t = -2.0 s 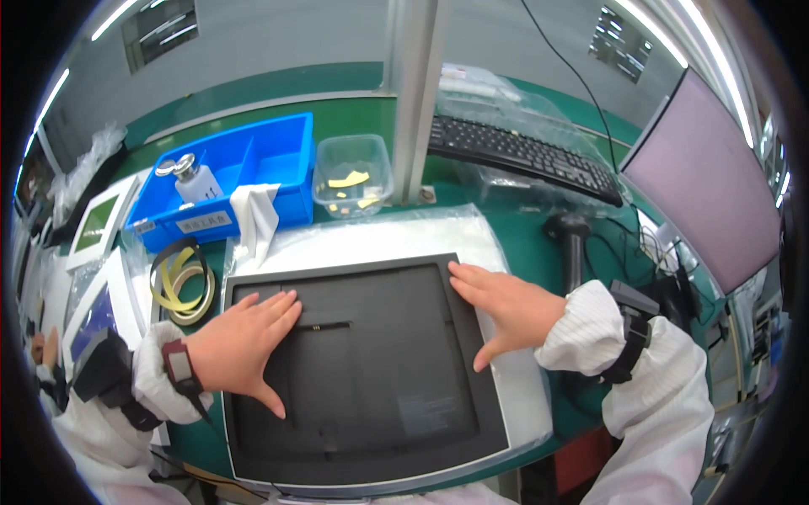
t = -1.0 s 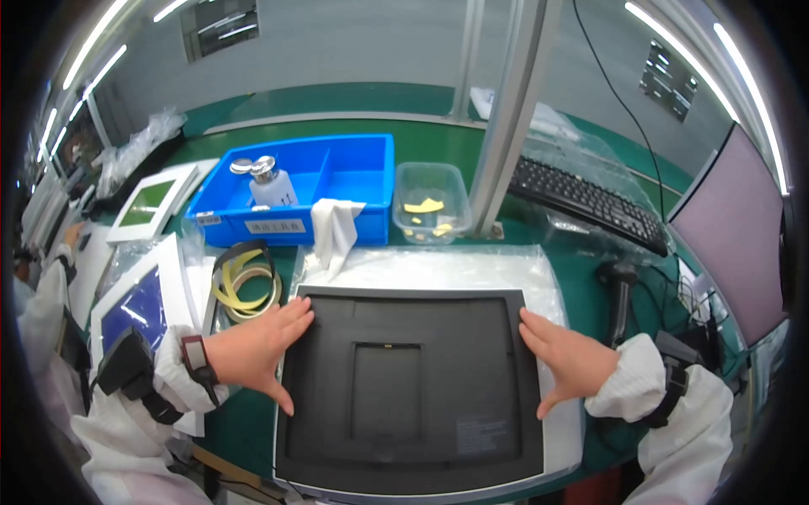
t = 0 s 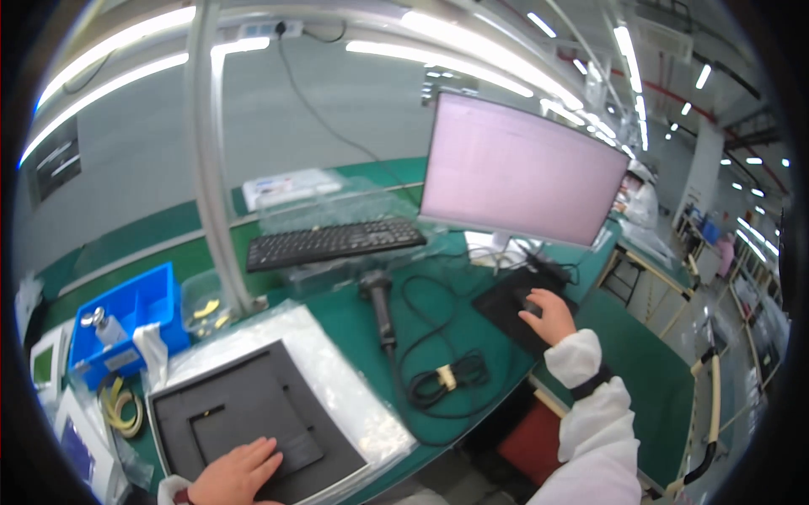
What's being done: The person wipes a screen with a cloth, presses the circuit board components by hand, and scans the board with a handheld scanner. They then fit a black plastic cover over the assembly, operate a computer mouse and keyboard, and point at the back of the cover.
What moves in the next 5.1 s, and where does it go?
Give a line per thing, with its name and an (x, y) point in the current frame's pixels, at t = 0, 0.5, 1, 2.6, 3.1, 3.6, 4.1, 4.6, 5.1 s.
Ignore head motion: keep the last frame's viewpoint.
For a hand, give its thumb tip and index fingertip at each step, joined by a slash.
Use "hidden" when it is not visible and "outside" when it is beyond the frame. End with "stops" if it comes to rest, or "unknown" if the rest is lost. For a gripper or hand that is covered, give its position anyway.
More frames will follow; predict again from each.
left hand: outside/(278, 460) (287, 498)/(288, 454) (286, 492)/(288, 458) unknown
right hand: (521, 317)/(528, 300) (514, 295)/(524, 285) (427, 261)/(422, 240) (420, 250)/(410, 236) (419, 251)/(410, 240) (411, 241)/(398, 231) (411, 239)/(401, 226) (519, 284)/(513, 273) (523, 308)/(532, 294)

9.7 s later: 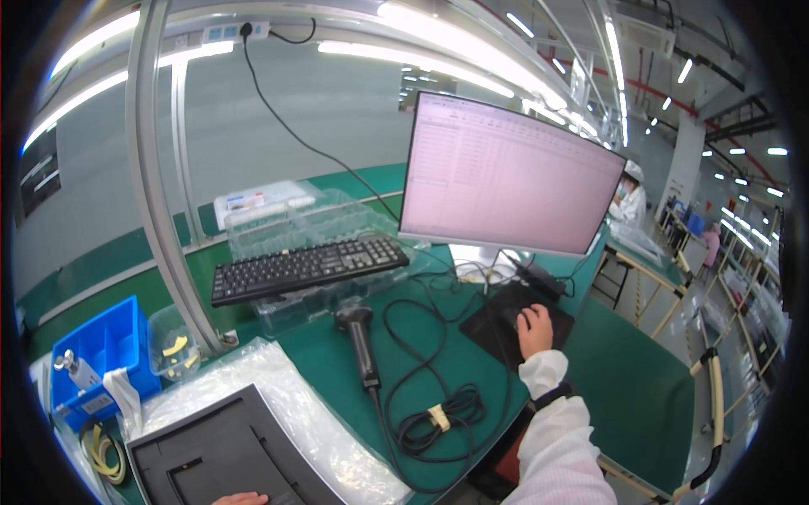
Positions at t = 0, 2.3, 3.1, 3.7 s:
right hand: (519, 318)/(525, 311) (547, 301)/(549, 297) (541, 304)/(543, 301) (528, 320)/(531, 314)

